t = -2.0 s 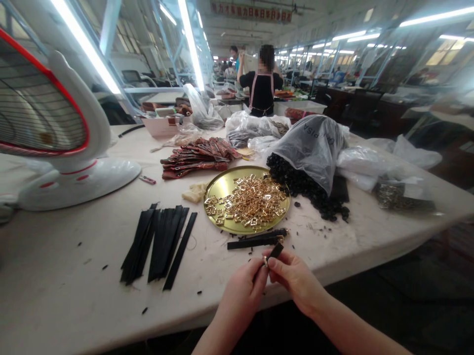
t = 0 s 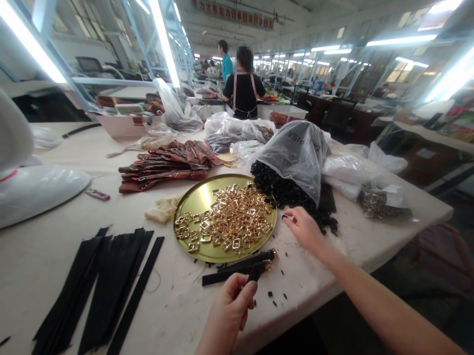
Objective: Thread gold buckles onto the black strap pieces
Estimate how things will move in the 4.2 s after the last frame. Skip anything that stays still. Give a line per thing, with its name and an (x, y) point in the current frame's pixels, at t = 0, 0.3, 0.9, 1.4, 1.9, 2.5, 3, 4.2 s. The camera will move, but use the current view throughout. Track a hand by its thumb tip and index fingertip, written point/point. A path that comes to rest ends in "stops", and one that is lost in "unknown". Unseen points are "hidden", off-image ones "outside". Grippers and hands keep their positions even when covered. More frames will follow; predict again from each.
black strap piece: (254, 275) (256, 278) (256, 309) (263, 313) (259, 313) (263, 313) (270, 333) (249, 302)
gold buckle: hidden hidden hidden hidden hidden (271, 292) (286, 306) (268, 290)
left hand: (259, 283)/(251, 295) (260, 286)/(253, 297) (264, 326)/(261, 333) (260, 329)/(254, 294) (262, 317)/(251, 294) (263, 328)/(257, 326) (275, 353)/(269, 337) (258, 309)/(252, 300)
right hand: (285, 225)/(284, 227) (284, 225)/(284, 226) (275, 316)/(276, 307) (269, 328)/(270, 316) (265, 316)/(259, 308) (267, 307)/(277, 304) (275, 332)/(275, 323) (270, 297)/(268, 293)

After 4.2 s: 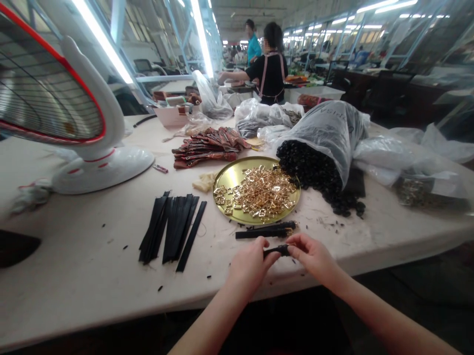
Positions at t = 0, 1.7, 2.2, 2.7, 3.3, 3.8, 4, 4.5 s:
black strap piece: (273, 252) (259, 246) stops
black strap piece: (192, 236) (287, 267) (305, 274) (297, 266) (286, 274) (275, 272) (279, 283) (293, 273)
left hand: (280, 256)/(275, 250) outside unknown
right hand: (290, 249)/(289, 247) (295, 330)/(292, 331) (322, 340)/(311, 335) (306, 320)/(303, 324) (293, 305)/(283, 322) (276, 291)/(269, 308) (277, 294)/(269, 317) (327, 271)/(321, 263)

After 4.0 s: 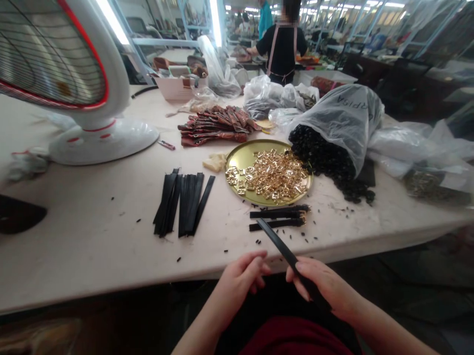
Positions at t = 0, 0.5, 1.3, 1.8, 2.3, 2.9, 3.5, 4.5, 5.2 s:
black strap piece: (289, 258) (303, 247) (323, 244) (305, 242) (294, 229) (299, 234) (306, 222) (303, 239) (298, 234)
left hand: (262, 263)/(268, 262) (291, 245)/(291, 243) (325, 251)/(325, 259) (305, 225)/(306, 222) (298, 219)/(296, 217) (305, 222)/(304, 221) (312, 227)/(313, 233) (301, 246)/(301, 258) (301, 236)/(302, 246)
right hand: (296, 266)/(288, 285) (342, 248)/(333, 241) (340, 220)/(329, 218) (321, 182)/(316, 181) (325, 182)/(321, 179) (320, 184)/(319, 185) (334, 209)/(331, 216) (321, 236)/(314, 230) (314, 226)/(308, 222)

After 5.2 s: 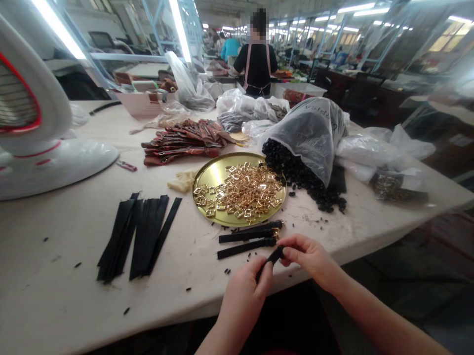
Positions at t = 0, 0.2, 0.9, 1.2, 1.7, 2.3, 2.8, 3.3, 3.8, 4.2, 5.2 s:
black strap piece: (271, 259) (273, 269) (277, 269) (276, 266) (281, 272) (277, 269) (265, 243) (254, 234) (266, 261) (267, 269) (268, 261)
gold buckle: hidden hidden hidden hidden hidden hidden hidden (269, 202) (274, 270) (280, 287) (260, 268)
left hand: (270, 265)/(274, 276) (270, 272)/(275, 283) (270, 277)/(271, 291) (269, 275)/(269, 290) (271, 278)/(275, 270) (274, 283)/(279, 280) (264, 250)/(266, 263) (256, 244)/(258, 252) (275, 273)/(272, 275) (274, 283)/(272, 283) (266, 276)/(269, 274)
right hand: (284, 252)/(279, 246) (285, 266)/(277, 261) (287, 262)/(284, 256) (292, 259)/(282, 255) (280, 276)/(282, 276) (288, 292)/(281, 281) (285, 195)/(285, 197) (269, 203)/(271, 208) (272, 267)/(279, 276) (278, 307)/(278, 295) (263, 272)/(262, 264)

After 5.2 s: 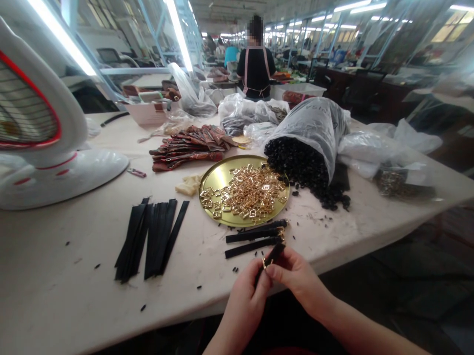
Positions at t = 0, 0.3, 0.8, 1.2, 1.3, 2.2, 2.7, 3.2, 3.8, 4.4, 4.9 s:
black strap piece: (273, 256) (276, 258) (286, 274) (287, 273) (284, 275) (288, 279) (288, 282) (283, 266) (279, 272) (268, 234) (267, 248)
gold buckle: (265, 263) (268, 268) (280, 285) (275, 287) (278, 289) (279, 289) (280, 294) (276, 278) hidden hidden hidden
left hand: (272, 271)/(275, 270) (274, 273)/(275, 282) (286, 290)/(284, 303) (285, 292)/(281, 305) (285, 292)/(282, 303) (284, 298)/(283, 312) (282, 298)/(281, 318) (277, 280)/(279, 301) (278, 280)/(274, 268) (270, 243)/(268, 254) (272, 254)/(273, 259)
right hand: (268, 267)/(268, 259) (275, 270)/(273, 269) (289, 280)/(289, 286) (285, 284)/(285, 285) (285, 281)/(281, 280) (285, 283)/(289, 286) (288, 296)/(285, 292) (283, 277)/(283, 276) (285, 281)/(280, 288) (292, 195)/(292, 195) (279, 241)/(276, 237)

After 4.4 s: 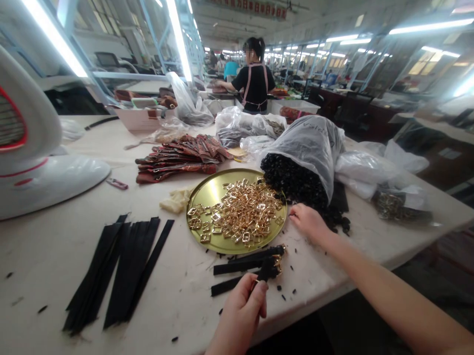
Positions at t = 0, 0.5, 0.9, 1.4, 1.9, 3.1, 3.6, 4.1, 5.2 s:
black strap piece: (265, 270) (265, 294) (263, 314) (271, 316) (265, 321) outside outside outside outside
left hand: (267, 283)/(264, 296) (271, 304)/(271, 309) (270, 329)/(271, 322) (272, 330)/(273, 333) (262, 313)/(257, 322) outside outside outside outside
right hand: (291, 218)/(291, 219) (279, 287)/(275, 278) (285, 310)/(281, 294) (278, 326)/(275, 313) (281, 315)/(270, 323) outside outside outside outside

